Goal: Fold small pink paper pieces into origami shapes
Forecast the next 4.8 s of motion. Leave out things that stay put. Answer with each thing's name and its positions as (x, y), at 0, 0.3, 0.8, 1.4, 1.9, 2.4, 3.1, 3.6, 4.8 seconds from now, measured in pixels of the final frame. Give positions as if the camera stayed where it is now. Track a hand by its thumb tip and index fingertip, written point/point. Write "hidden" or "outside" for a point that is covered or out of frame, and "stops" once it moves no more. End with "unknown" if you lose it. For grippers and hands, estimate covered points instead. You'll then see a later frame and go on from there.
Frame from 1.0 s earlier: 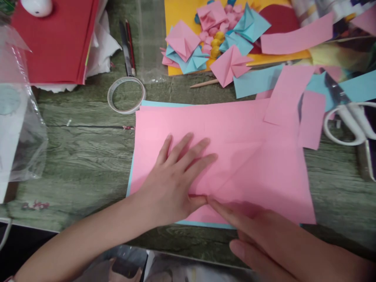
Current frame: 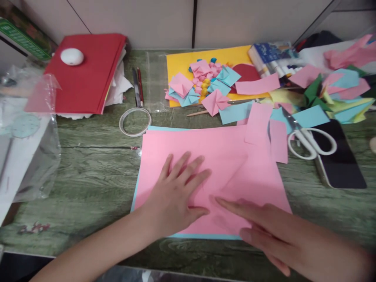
right hand: (243, 227)/(223, 199) (242, 217)/(222, 195) (254, 203)/(235, 180) (231, 160)/(235, 161) (230, 159)/(233, 161) (230, 158)/(232, 159) (229, 158)/(232, 157) (229, 158)/(232, 154) (241, 199)/(221, 179)

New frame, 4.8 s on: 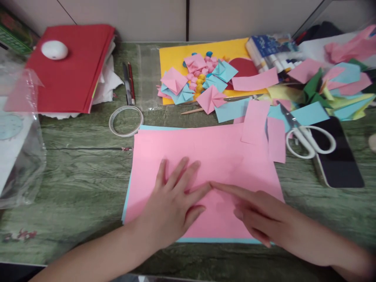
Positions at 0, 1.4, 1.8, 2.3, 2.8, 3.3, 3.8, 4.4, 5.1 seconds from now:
left hand: (203, 205)/(213, 183) (203, 208)/(214, 182) (203, 208)/(214, 183) (203, 208)/(215, 183) (204, 209)/(219, 186) (205, 210)/(222, 190) stops
right hand: (237, 202)/(216, 181) (233, 192)/(214, 174) (235, 191)/(213, 173) (237, 205)/(209, 190) (249, 204)/(218, 184) (269, 177)/(246, 159) (255, 187)/(230, 173) (248, 198)/(221, 188) (255, 186)/(229, 174)

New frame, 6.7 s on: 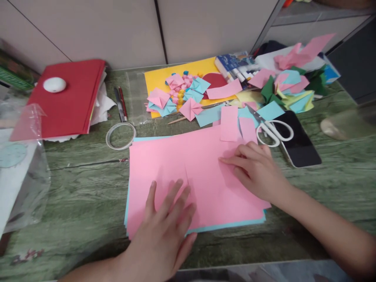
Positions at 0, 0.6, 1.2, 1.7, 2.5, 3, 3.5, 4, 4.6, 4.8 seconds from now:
small pink origami paper: (203, 173) (202, 174) (201, 174) (202, 172) (206, 178) (204, 186) (206, 190) (207, 182) stops
left hand: (197, 235)/(197, 209) (198, 234)/(196, 210) (198, 234)/(196, 213) (193, 224)/(195, 215) (187, 221)/(190, 216) (186, 190)/(190, 173) (185, 186)/(190, 172) (177, 185)/(188, 174) stops
right hand: (233, 164)/(222, 161) (219, 204)/(198, 200) (234, 171)/(216, 170) (218, 159)/(210, 141) (230, 191)/(223, 192) (218, 187)/(218, 184) (208, 222)/(199, 198) (198, 217)/(195, 187) (197, 215)/(195, 185) (197, 214)/(196, 185)

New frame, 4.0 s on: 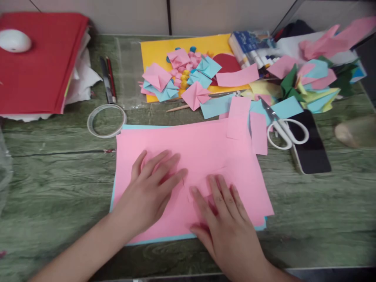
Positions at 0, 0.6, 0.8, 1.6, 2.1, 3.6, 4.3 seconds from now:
left hand: (173, 185)/(187, 172) (172, 185)/(186, 173) (172, 185)/(185, 172) (174, 195)/(191, 180) (175, 193)/(194, 179) (174, 192)/(192, 179) (174, 191)/(193, 174)
right hand: (194, 221)/(193, 188) (192, 218)/(194, 186) (192, 217)/(194, 186) (199, 223)/(193, 194) (203, 227)/(194, 198) (199, 224)/(196, 188) (198, 219)/(192, 188)

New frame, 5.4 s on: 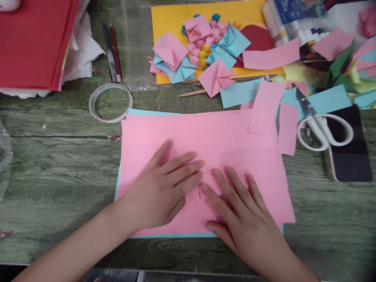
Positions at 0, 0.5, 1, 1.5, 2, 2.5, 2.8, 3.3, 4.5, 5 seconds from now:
left hand: (186, 190)/(205, 177) (185, 190)/(205, 176) (185, 187)/(204, 174) (184, 190)/(206, 180) (193, 193)/(207, 181) (203, 192)/(206, 183) (204, 195)/(206, 182) (204, 198)/(209, 175) (198, 189)/(206, 179) (201, 192)/(206, 177)

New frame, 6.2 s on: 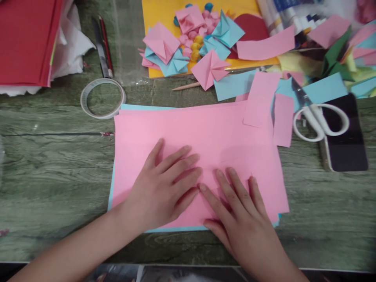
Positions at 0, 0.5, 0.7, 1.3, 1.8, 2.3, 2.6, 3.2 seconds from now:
left hand: (196, 188)/(202, 174) (195, 188)/(203, 174) (190, 182)/(203, 167) (185, 178)/(200, 165) (193, 183)/(201, 174) (197, 188)/(203, 175) (198, 188)/(203, 175) (200, 190)/(203, 173)
right hand: (206, 215)/(200, 186) (206, 214)/(203, 184) (206, 215)/(203, 185) (206, 215)/(203, 185) (206, 214)/(202, 185) (228, 223)/(222, 194) (231, 220)/(222, 189) (227, 218)/(214, 188)

